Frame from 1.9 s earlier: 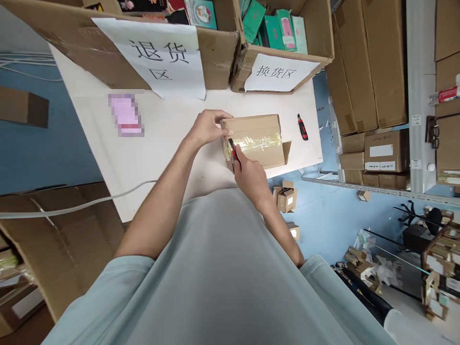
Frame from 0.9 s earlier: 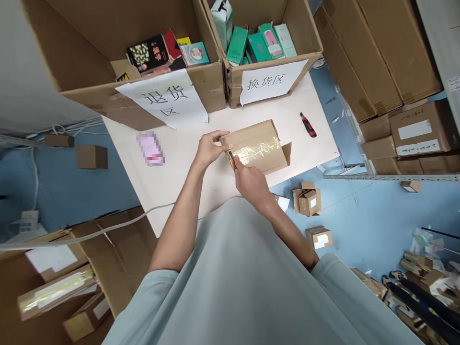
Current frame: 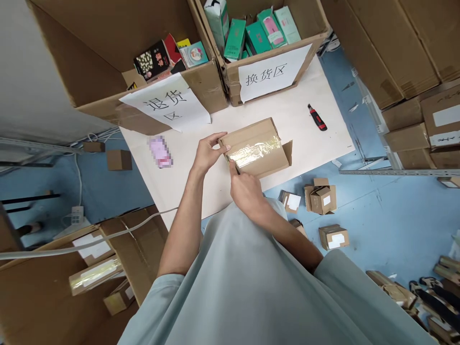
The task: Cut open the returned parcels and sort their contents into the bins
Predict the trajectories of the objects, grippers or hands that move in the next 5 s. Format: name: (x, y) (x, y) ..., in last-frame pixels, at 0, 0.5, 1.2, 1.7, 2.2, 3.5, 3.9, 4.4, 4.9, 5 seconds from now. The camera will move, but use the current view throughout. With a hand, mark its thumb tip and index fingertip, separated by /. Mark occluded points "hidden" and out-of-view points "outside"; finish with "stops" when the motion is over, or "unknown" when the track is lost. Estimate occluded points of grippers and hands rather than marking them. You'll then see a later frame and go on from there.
taped cardboard parcel: (254, 150) (253, 151) (254, 148) (253, 148) (242, 154) (214, 173) (201, 176) (218, 169) (213, 169) (213, 168)
red and black utility knife: (234, 169) (238, 182) (282, 143) (281, 142) (297, 141) (280, 157) stops
left hand: (234, 146)/(228, 134) (234, 145)/(227, 134) (239, 161)/(224, 131) (234, 161)/(220, 132) (226, 165)/(206, 147) (183, 186)/(172, 181) (177, 195)/(178, 187) (209, 183)/(210, 183) (238, 157)/(233, 148) (241, 156)/(236, 148)
right hand: (238, 181)/(234, 159) (248, 196)/(238, 175) (282, 150)/(283, 133) (280, 149)/(281, 132) (297, 148)/(303, 137) (250, 160)/(252, 165) (240, 162)/(242, 165) (242, 161)/(243, 157) (260, 154)/(259, 152) (269, 156)/(271, 151)

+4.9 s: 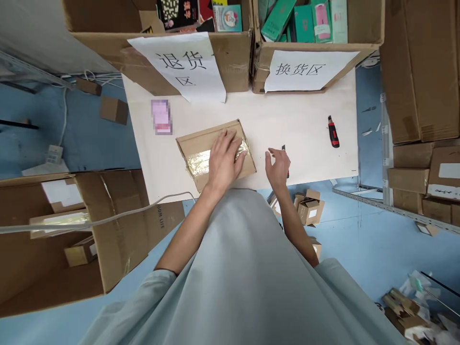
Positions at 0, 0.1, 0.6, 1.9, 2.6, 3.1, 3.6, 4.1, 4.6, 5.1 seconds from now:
taped cardboard parcel: (215, 155) (216, 155) (216, 155) (212, 161) (183, 173) (193, 172) (196, 168) (222, 157) (220, 156) (217, 157)
red and black utility knife: (285, 161) (284, 158) (279, 154) (251, 171) (272, 156) (267, 163) (267, 163) (268, 163) (274, 154) (210, 159)
left hand: (246, 151)/(243, 139) (248, 151)/(245, 140) (248, 153)/(244, 143) (242, 159)/(245, 145) (186, 182)/(174, 154) (192, 182)/(185, 159) (181, 182)/(181, 163) (185, 165)/(186, 156) (191, 165)/(187, 157) (192, 169)/(191, 160)
right hand: (268, 153)/(266, 151) (275, 158)/(278, 153) (276, 161)/(276, 152) (257, 189)/(254, 165) (271, 166)/(279, 156) unknown

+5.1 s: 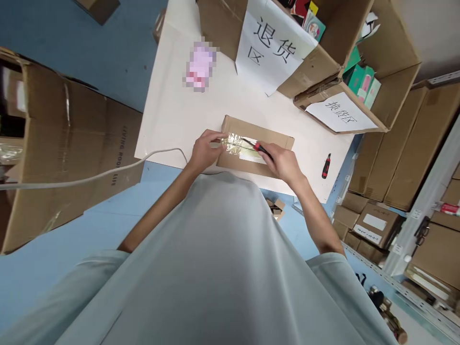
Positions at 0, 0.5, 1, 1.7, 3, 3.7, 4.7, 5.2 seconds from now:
taped cardboard parcel: (255, 148) (251, 146) (252, 147) (253, 149) (252, 149) (251, 150) (265, 138) (264, 135)
red and black utility knife: (260, 149) (239, 147) (235, 144) (330, 174) (287, 177) stops
left hand: (225, 146)/(227, 136) (225, 148)/(230, 138) (224, 148)/(229, 139) (222, 145)/(224, 136) (247, 162)/(254, 161) (246, 161)/(256, 151) (272, 154)/(271, 151) (244, 158)/(247, 163)
right hand: (260, 151)/(257, 143) (241, 151)/(242, 144) (236, 148)/(239, 146) (315, 168)/(312, 170) (275, 153)/(276, 139) (274, 151)/(277, 139) (297, 124)/(292, 126) (303, 124)/(305, 125)

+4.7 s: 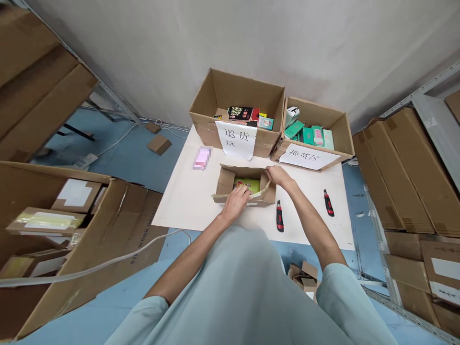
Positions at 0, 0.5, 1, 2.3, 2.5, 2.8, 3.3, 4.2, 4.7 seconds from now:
taped cardboard parcel: (244, 186) (244, 184) (247, 182) (256, 183) (254, 184) (249, 189) (251, 185) (251, 183) (263, 209)
green picture book: (249, 186) (249, 186) (249, 186) (249, 186) (249, 186) (249, 186) (252, 190) (257, 173) (264, 167)
translucent plastic wrap: hidden hidden hidden (239, 181) (239, 181) (239, 181) (244, 173) (252, 163) (269, 140)
left hand: (251, 196)/(251, 195) (231, 206)/(236, 211) (248, 218)/(249, 214) (226, 180)/(224, 171) (220, 187)/(223, 183) (217, 196)/(219, 189) (245, 194)/(233, 179) (258, 175)/(253, 177) (270, 162)/(264, 161)
right hand: (266, 170)/(267, 172) (274, 168)/(278, 169) (268, 170)/(265, 166) (271, 197)/(276, 181) (276, 181)/(278, 170) (274, 178)/(273, 173) (275, 179)/(271, 174) (275, 177)/(271, 174) (268, 173)/(266, 170)

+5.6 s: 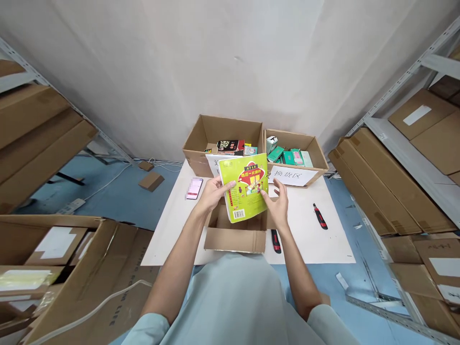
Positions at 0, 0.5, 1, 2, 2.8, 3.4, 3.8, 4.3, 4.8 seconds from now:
green picture book: (244, 187) (261, 186) (267, 203) (260, 183) (256, 196) (250, 185) (249, 199) (249, 188) (246, 196)
translucent plastic wrap: (214, 165) (243, 185) (227, 198) (242, 221) stops
left hand: (238, 184)/(238, 178) (265, 202)/(261, 192) (230, 203)/(234, 198) (259, 209)/(260, 203) (234, 207)/(243, 201) (256, 211)/(255, 200) (238, 197)/(234, 191) (232, 195)/(228, 191) (225, 190)/(217, 188)
right hand: (262, 190)/(271, 178) (252, 204)/(249, 204) (279, 206)/(275, 203) (250, 202)/(256, 193) (268, 202)/(262, 200) (244, 203)/(247, 197) (266, 199)/(260, 199) (265, 196)/(260, 195) (268, 197)/(264, 188)

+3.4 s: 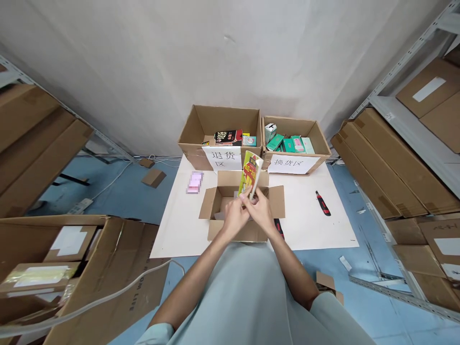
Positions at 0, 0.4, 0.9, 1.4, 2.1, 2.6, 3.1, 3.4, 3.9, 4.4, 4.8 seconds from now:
taped cardboard parcel: (241, 206) (241, 206) (241, 206) (241, 206) (241, 206) (241, 206) (241, 206) (241, 206) (240, 204) (244, 202) (302, 237)
green picture book: (250, 175) (250, 190) (249, 179) (246, 187) (244, 189) (246, 185) (242, 184) (244, 140) stops
translucent plastic wrap: (229, 203) (229, 203) (229, 203) (229, 203) (229, 203) (229, 203) (229, 203) (229, 203) (229, 203) (244, 204) (306, 255)
left hand: (256, 202)/(254, 191) (236, 189)/(233, 183) (229, 187)/(226, 183) (220, 182)/(213, 181) (223, 189)/(218, 184) (226, 189)/(221, 192) (219, 186)/(218, 169) (188, 134)/(185, 123) (190, 202)/(200, 209) (223, 199)/(225, 197) (279, 226)/(282, 219)
right hand: (243, 195)/(246, 188) (264, 189)/(259, 189) (263, 187)/(259, 185) (266, 187)/(263, 178) (266, 193)/(265, 186) (270, 186)/(267, 194) (257, 186)/(256, 178) (274, 145)/(272, 141) (275, 211)/(273, 215) (265, 219)/(268, 212) (320, 304)/(325, 286)

